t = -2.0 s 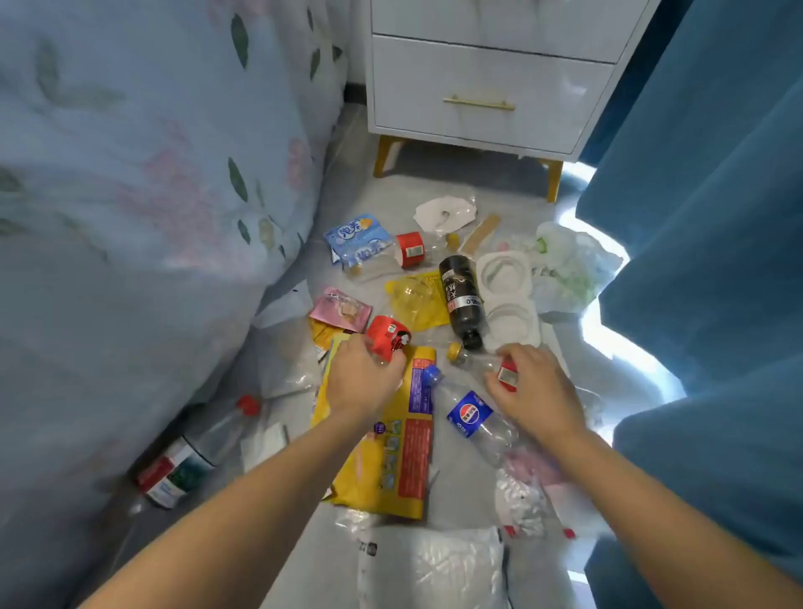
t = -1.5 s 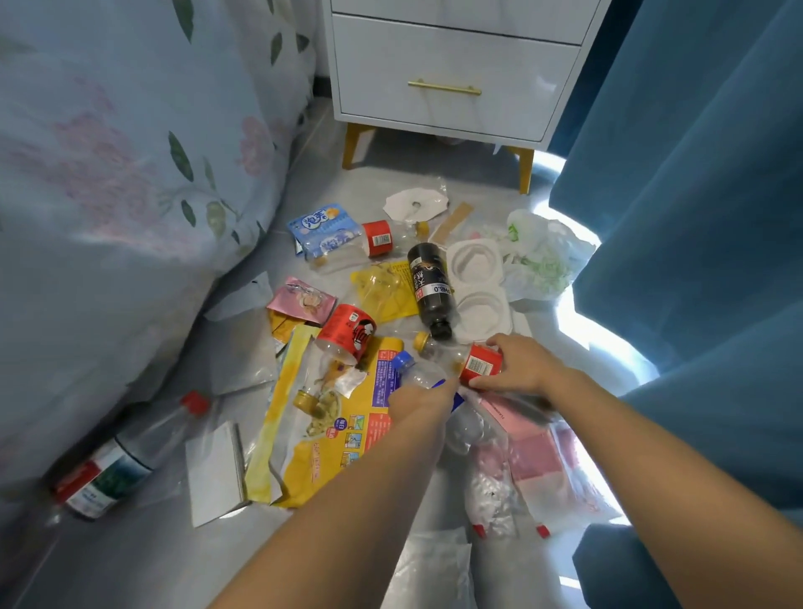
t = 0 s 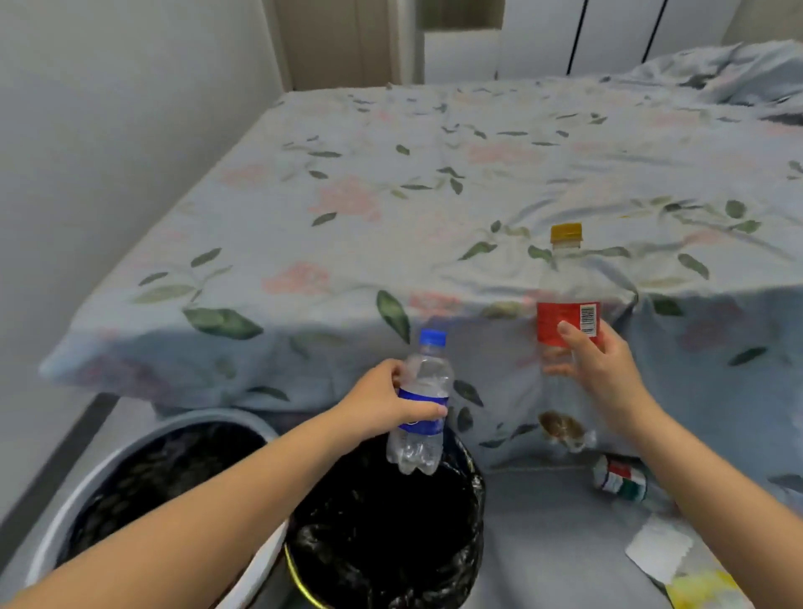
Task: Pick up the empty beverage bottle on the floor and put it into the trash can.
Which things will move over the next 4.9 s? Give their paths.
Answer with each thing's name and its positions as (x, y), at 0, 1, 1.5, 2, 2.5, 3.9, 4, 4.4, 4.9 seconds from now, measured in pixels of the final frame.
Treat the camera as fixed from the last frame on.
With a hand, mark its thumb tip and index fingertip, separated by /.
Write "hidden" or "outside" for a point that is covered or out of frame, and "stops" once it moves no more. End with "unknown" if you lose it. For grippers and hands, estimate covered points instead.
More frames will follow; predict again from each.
blue-label Pepsi bottle: (423, 406) (137, 518) (190, 548) (227, 561) stops
small red-label bottle with yellow cap: (568, 318) (193, 457) (227, 486) (216, 493) stops
large cola bottle with red label and yellow cap: hidden hidden hidden hidden hidden outside outside outside (715, 484)
water bottle with red cap: (631, 482) (631, 482) (631, 482) (631, 482) (631, 482) (634, 493) (635, 500) (643, 504) (576, 467)
left hand: (445, 412)/(419, 376) (149, 508)/(137, 494) (201, 525)/(171, 526) (274, 429)/(275, 404) (577, 459)/(562, 445) (664, 524)/(643, 479) (664, 533)/(643, 492) (677, 530)/(650, 489) (634, 498)/(602, 450)
right hand: (566, 326)/(552, 316) (159, 485)/(205, 450) (200, 503)/(252, 479) (374, 413)/(404, 402) (708, 477)/(726, 465) outside outside outside (708, 476)/(726, 461)

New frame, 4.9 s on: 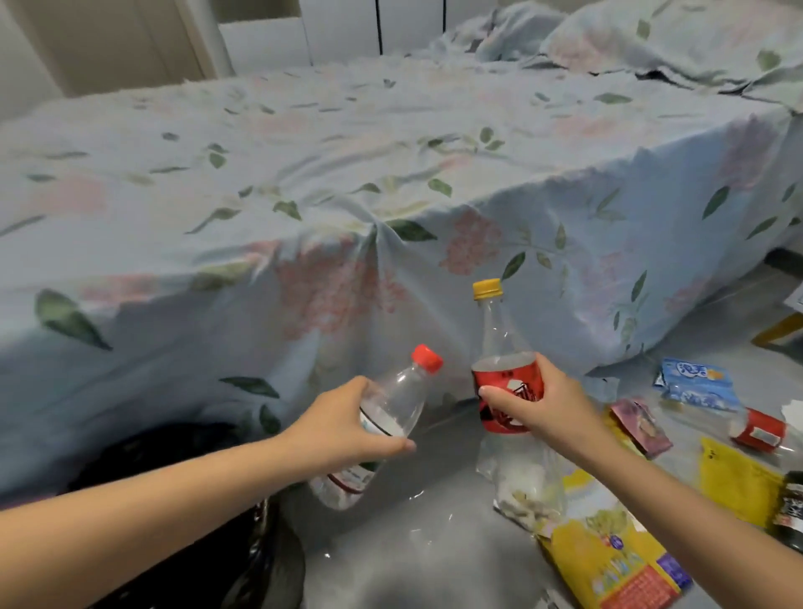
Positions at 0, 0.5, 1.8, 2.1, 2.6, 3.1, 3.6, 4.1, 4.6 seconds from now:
large cola bottle with red label and yellow cap: (509, 397) (73, 409) outside stops
water bottle with red cap: (374, 429) outside outside stops
black-label bottle: (790, 512) (790, 512) (790, 512) (790, 512) (790, 512) (790, 512) outside (711, 469) (616, 431)
left hand: (414, 442)/(387, 402) outside outside outside (566, 395)/(544, 382) (723, 478)/(689, 456) outside/(793, 510) (730, 495)/(700, 464) (624, 453)/(602, 428)
right hand: (481, 392)/(499, 370) (16, 398)/(87, 359) outside (150, 446)/(199, 424) (728, 420)/(750, 429) outside outside (774, 433)/(800, 404) (705, 428)/(719, 403)

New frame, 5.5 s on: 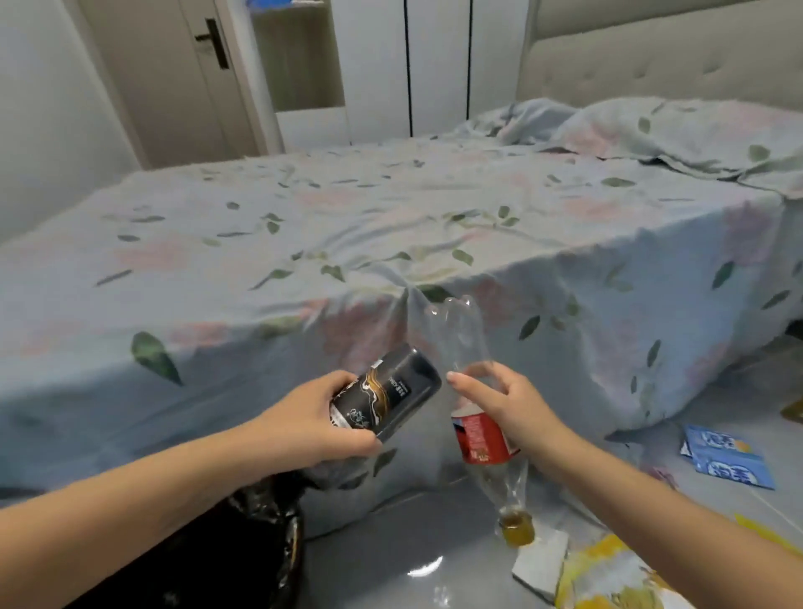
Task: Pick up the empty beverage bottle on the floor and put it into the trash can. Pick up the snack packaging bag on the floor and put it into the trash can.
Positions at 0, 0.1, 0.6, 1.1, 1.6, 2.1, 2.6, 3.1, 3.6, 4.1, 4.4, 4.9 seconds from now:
black-label bottle: (371, 408) (244, 417) outside outside outside hidden hidden hidden hidden hidden hidden hidden
clear bottle with red barcode label and yellow cap: (481, 424) (401, 414) outside outside outside stops
large yellow snack bag: (615, 580) (615, 580) (615, 580) (615, 580) (615, 580) (615, 580) (615, 580) (615, 580) outside (619, 533) (472, 449) (245, 519)
left hand: (382, 451)/(377, 404) (274, 452)/(270, 400) outside outside outside (331, 422)/(328, 406) (575, 489)/(561, 487) (634, 585)/(611, 549) (624, 597)/(594, 544) (587, 496)/(582, 475) (421, 432)/(428, 405) (134, 502)/(186, 473)
right hand: (449, 378)/(456, 385) (358, 366)/(375, 367) outside outside outside (437, 444)/(469, 448) outside outside outside (668, 518)/(665, 500) (527, 446)/(511, 411) (312, 418)/(307, 442)

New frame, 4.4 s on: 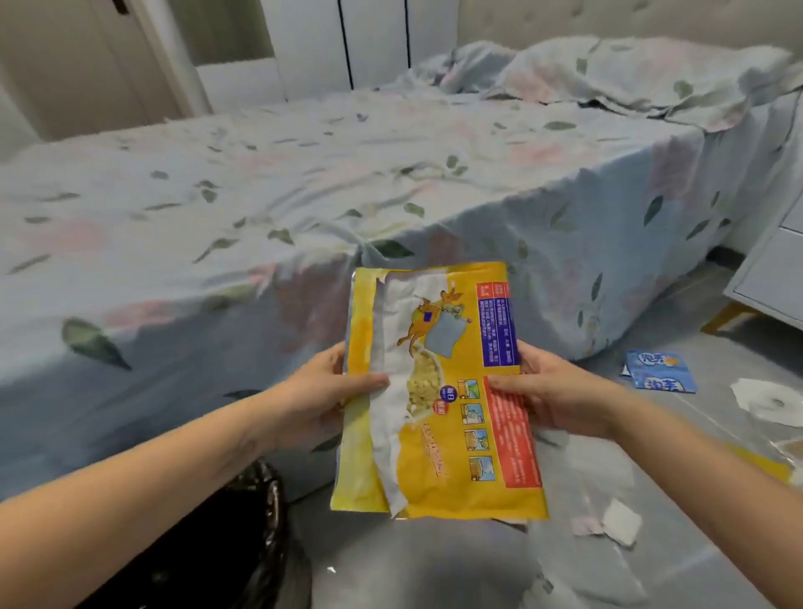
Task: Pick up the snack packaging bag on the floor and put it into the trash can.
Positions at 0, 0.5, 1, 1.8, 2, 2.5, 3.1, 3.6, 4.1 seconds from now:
large yellow snack bag: (439, 392) (223, 485) (183, 515) (197, 567) (187, 556) (237, 555) stops
left hand: (389, 382)/(394, 356) (93, 485)/(149, 452) (117, 505)/(110, 498) (123, 539)/(145, 528) (151, 519)/(175, 508) (406, 418)/(409, 423) (529, 475)/(499, 440) (518, 474)/(491, 452) (506, 466)/(503, 463)
right hand: (488, 380)/(472, 352) (276, 380)/(274, 404) (187, 467)/(181, 442) (205, 529)/(208, 501) (189, 494)/(194, 488) (534, 424)/(543, 415) (596, 485)/(601, 469) (585, 497)/(591, 479) (568, 539)/(563, 479)

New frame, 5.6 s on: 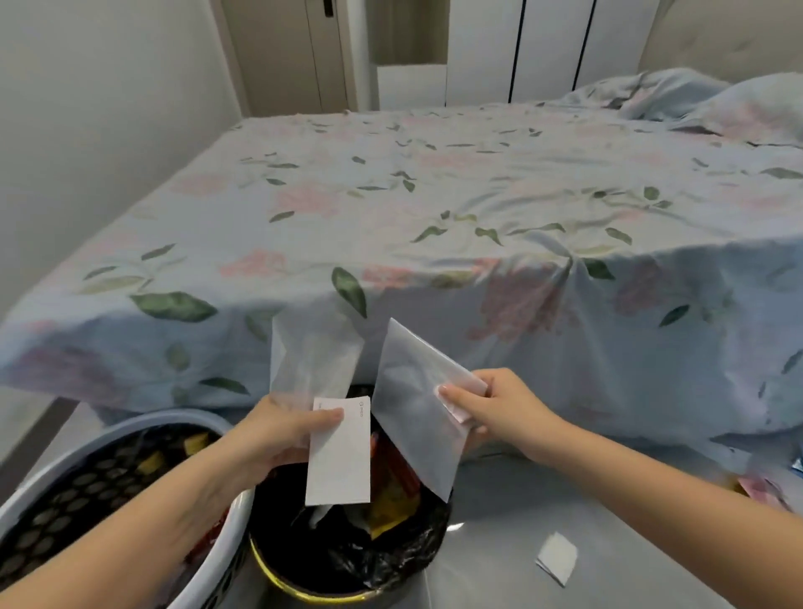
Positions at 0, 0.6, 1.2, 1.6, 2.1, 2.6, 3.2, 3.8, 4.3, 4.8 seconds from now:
white card with clear wrapper: (336, 442) (348, 523) (348, 473) (348, 473) hidden hidden hidden hidden hidden hidden
translucent plastic bag with pink label: (420, 404) (375, 482) hidden hidden hidden hidden hidden hidden hidden hidden
small white paper piece: (557, 558) (557, 558) (557, 558) (557, 558) (570, 559) outside outside (476, 405) (311, 446) hidden
white padded mailer: outside outside outside outside outside outside outside (494, 405) (335, 448) (346, 529)
small clear zip bag: (747, 547) (747, 547) (747, 547) (747, 547) (747, 547) outside outside (612, 441) (388, 406) (370, 464)
left hand: (342, 416)/(342, 412) (344, 495)/(324, 482) (523, 417)/(518, 418) (616, 503)/(607, 499) (577, 585)/(558, 541) outside outside (510, 415)/(498, 397) (331, 433)/(324, 437) (336, 506)/(327, 494)
right hand: (441, 389)/(458, 418) (377, 480)/(402, 489) (546, 403)/(548, 418) (729, 546)/(733, 561) outside outside outside (621, 435)/(616, 428) (378, 397)/(379, 391) (384, 479)/(395, 451)

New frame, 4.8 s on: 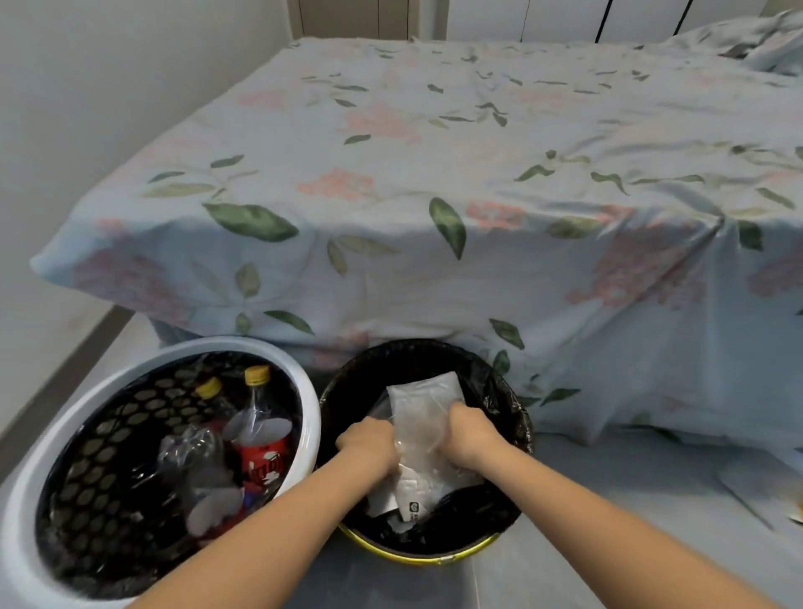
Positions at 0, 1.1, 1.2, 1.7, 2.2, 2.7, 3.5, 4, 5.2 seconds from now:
white padded mailer: (401, 483) hidden hidden hidden hidden hidden hidden (489, 459) hidden
pink and orange snack packets: outside outside outside outside outside outside outside (567, 384) (389, 455)
yellow WAITU pouch: outside outside outside outside outside outside outside outside (462, 439)
long clear plastic sleeve: (750, 473) (750, 473) (750, 473) (750, 473) (750, 473) (714, 497) (714, 529) (677, 526) (677, 526)
left hand: (393, 459)/(381, 445) (753, 447)/(737, 438) (795, 481)/(776, 466) outside outside outside outside (578, 371)/(576, 360) (478, 348)/(463, 320)
right hand: (446, 439)/(457, 412) outside outside outside outside outside outside (748, 388)/(759, 388) (557, 351)/(563, 350)

